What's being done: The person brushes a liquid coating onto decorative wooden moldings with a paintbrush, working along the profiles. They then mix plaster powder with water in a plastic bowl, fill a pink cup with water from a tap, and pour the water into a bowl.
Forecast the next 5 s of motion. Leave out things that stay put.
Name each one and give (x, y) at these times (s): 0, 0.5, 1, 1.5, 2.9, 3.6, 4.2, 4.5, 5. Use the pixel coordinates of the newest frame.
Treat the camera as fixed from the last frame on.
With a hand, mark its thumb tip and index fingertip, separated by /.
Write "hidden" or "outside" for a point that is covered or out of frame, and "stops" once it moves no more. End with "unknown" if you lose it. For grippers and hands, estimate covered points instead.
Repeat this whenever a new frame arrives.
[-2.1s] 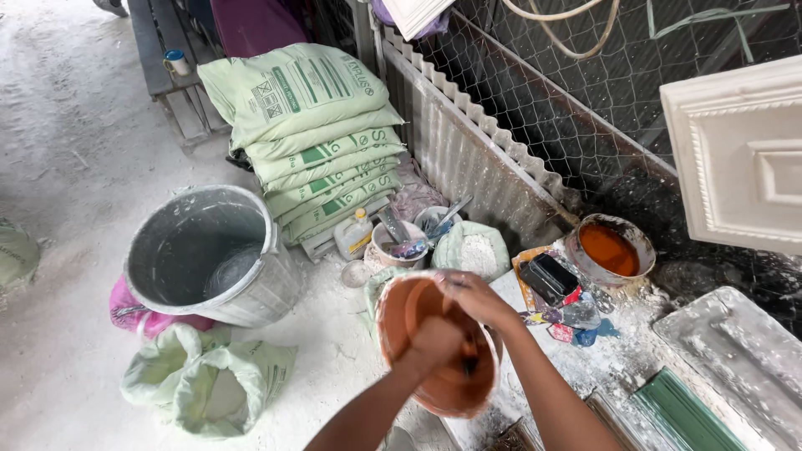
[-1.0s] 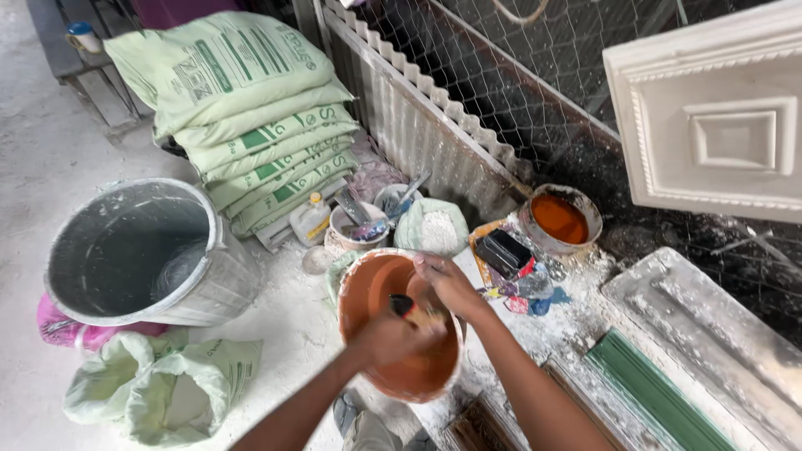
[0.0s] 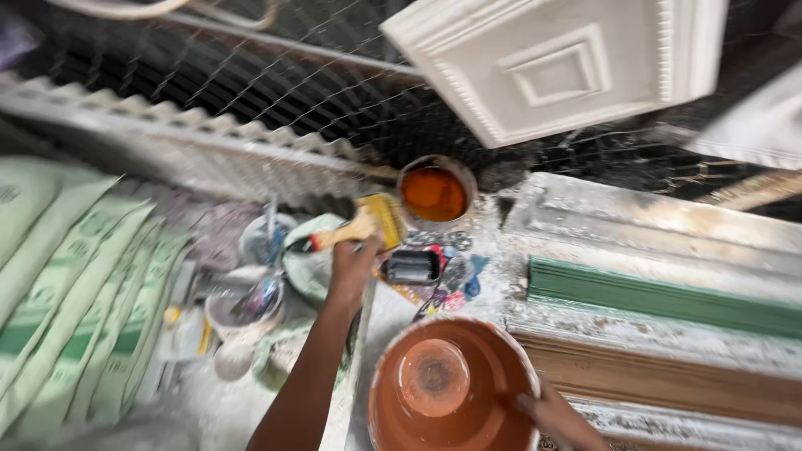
orange plastic bucket: (451, 388) outside outside outside outside outside outside outside outside
wooden paintbrush with yellow bristles: (358, 227) (448, 188) hidden hidden hidden hidden hidden hidden hidden
left hand: (379, 232)/(383, 224) (453, 189)/(443, 190) outside outside outside outside outside outside outside
right hand: (515, 398)/(510, 374) outside outside outside outside outside outside outside outside

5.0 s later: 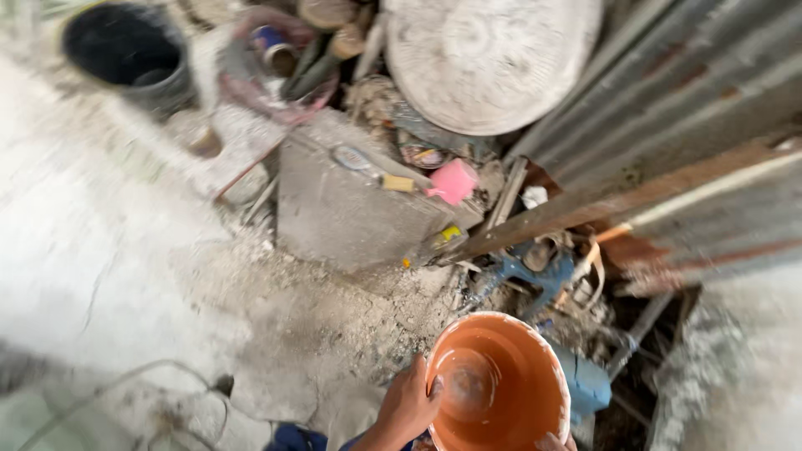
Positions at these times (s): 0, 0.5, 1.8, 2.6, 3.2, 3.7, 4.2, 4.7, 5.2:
orange plastic bucket: (497, 386) (436, 426) (337, 320) stops
pink plastic cup with handle: (454, 182) (454, 182) (454, 182) (357, 276) (439, 299) stops
left hand: (442, 376)/(425, 368) outside (360, 281)/(350, 279) (375, 305)/(365, 293) (433, 321)/(428, 325) (432, 316)/(427, 319) stops
right hand: (538, 417)/(541, 409) (490, 419)/(477, 391) (432, 327)/(423, 320) (454, 312)/(451, 301) (459, 298)/(459, 288) (458, 297)/(454, 288) (464, 298)/(460, 290) (468, 305)/(458, 294) (468, 306)/(458, 296)

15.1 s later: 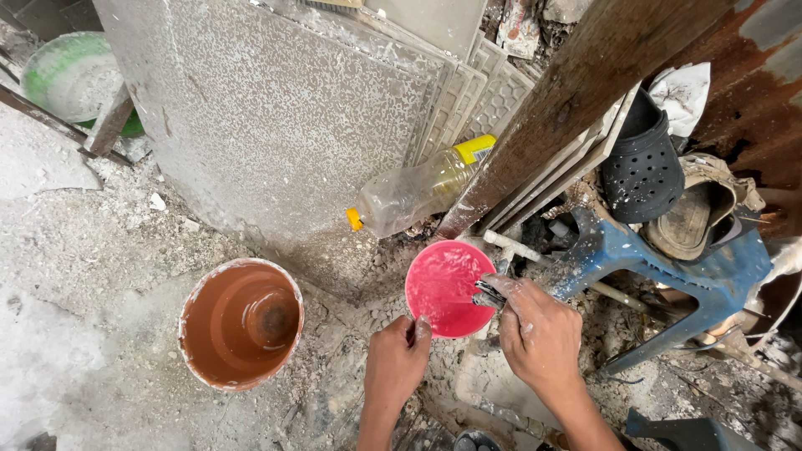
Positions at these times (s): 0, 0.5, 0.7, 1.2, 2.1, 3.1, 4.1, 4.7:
metal tap handle: (491, 291) (491, 291) (492, 290) (493, 289) (494, 291) (493, 289) (494, 289) (524, 323)
right hand: (512, 307)/(491, 278) (512, 307)/(491, 278) (511, 305)/(492, 278) (512, 306)/(493, 276) (514, 306)/(492, 277) (517, 305)/(492, 275) (521, 298)/(494, 277) (539, 317)/(516, 327)

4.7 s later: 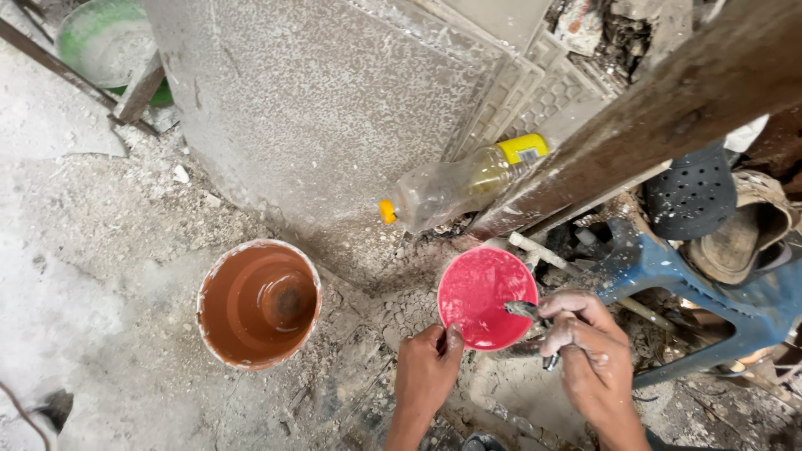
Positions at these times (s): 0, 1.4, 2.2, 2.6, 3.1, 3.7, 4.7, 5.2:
pink plastic cup with handle: (487, 298) (203, 376) (183, 346) (309, 290) (498, 312) (484, 303) stops
metal tap handle: (551, 341) hidden hidden (569, 359) (538, 302) (537, 300) (538, 306) (540, 307)
left hand: (457, 331)/(450, 348) (224, 415)/(219, 431) (236, 383)/(221, 389) (315, 339)/(301, 345) (478, 363)/(458, 358) (459, 346)/(450, 356) stops
right hand: (567, 336)/(543, 345) (320, 329)/(313, 325) (369, 325)/(362, 317) (605, 412)/(587, 388) (517, 296)/(534, 261) (559, 299)/(546, 279) (563, 318)/(539, 290) (566, 319)/(538, 292)

